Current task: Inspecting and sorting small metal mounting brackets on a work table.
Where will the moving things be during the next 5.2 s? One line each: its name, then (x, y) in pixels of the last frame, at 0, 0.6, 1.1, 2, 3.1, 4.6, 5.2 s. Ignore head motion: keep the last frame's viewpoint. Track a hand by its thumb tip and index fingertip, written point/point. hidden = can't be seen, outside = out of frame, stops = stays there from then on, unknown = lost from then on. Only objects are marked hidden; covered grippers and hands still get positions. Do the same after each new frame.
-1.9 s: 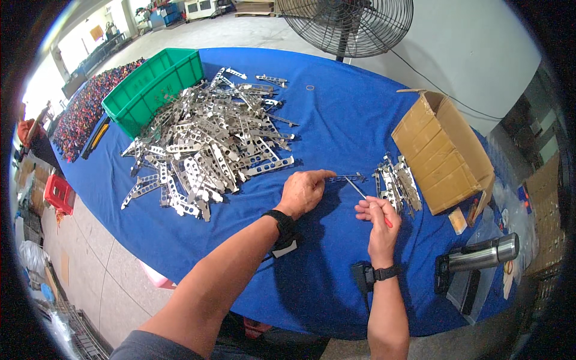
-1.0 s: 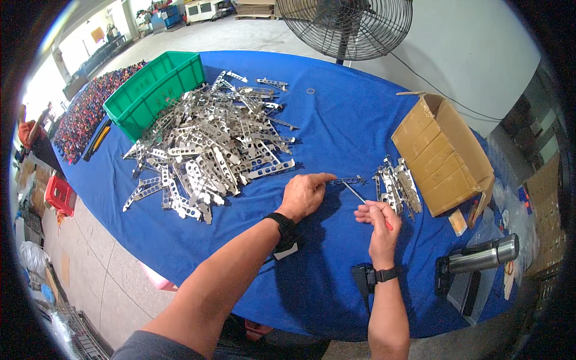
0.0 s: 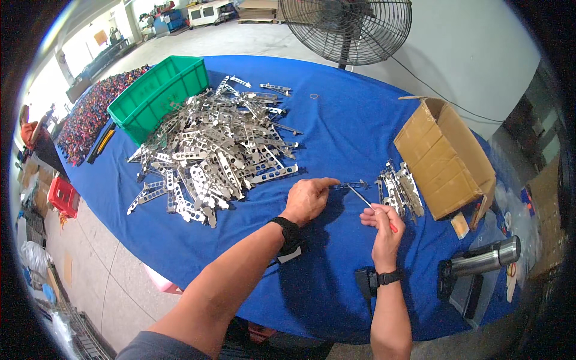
left hand: (326, 188)/(335, 181) (326, 189)/(336, 181) (326, 188)/(335, 181) (325, 187)/(333, 181) (316, 187)/(323, 180) stops
right hand: (378, 208)/(370, 207) (378, 208)/(369, 207) (380, 208)/(372, 205) (375, 209)/(368, 207) (366, 208)/(360, 208) stops

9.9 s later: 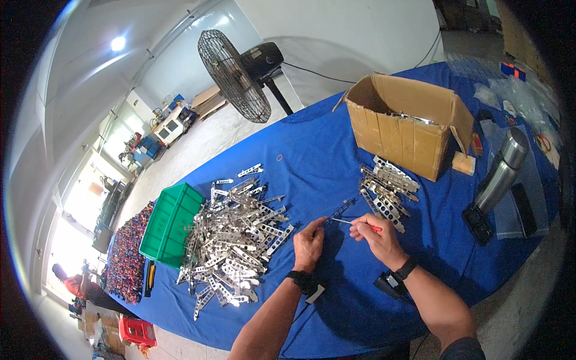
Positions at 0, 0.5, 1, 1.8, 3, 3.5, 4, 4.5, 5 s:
thin metal file with red handle: (356, 224) (357, 222) (352, 230) (354, 229) (356, 228) (358, 226) (357, 227) (400, 203) (405, 197)
perforated metal bracket: (340, 210) (342, 209) (339, 211) (337, 211) (336, 212) (336, 212) (336, 213) (363, 202) (363, 202)
left hand: (321, 227)/(323, 218) (322, 229)/(324, 219) (322, 227)/(325, 217) (325, 227)/(327, 217) (326, 227)/(330, 218) (326, 227)/(330, 217) (326, 228)/(328, 216) (332, 226)/(331, 221) (300, 233)/(301, 227)
right hand: (360, 222)/(354, 226) (359, 223)/(353, 225) (354, 229)/(349, 231) (357, 228)/(352, 230) (359, 226)/(353, 228) (362, 224)/(355, 226) (359, 226)/(354, 228) (399, 197)/(394, 206) (399, 191)/(395, 197)

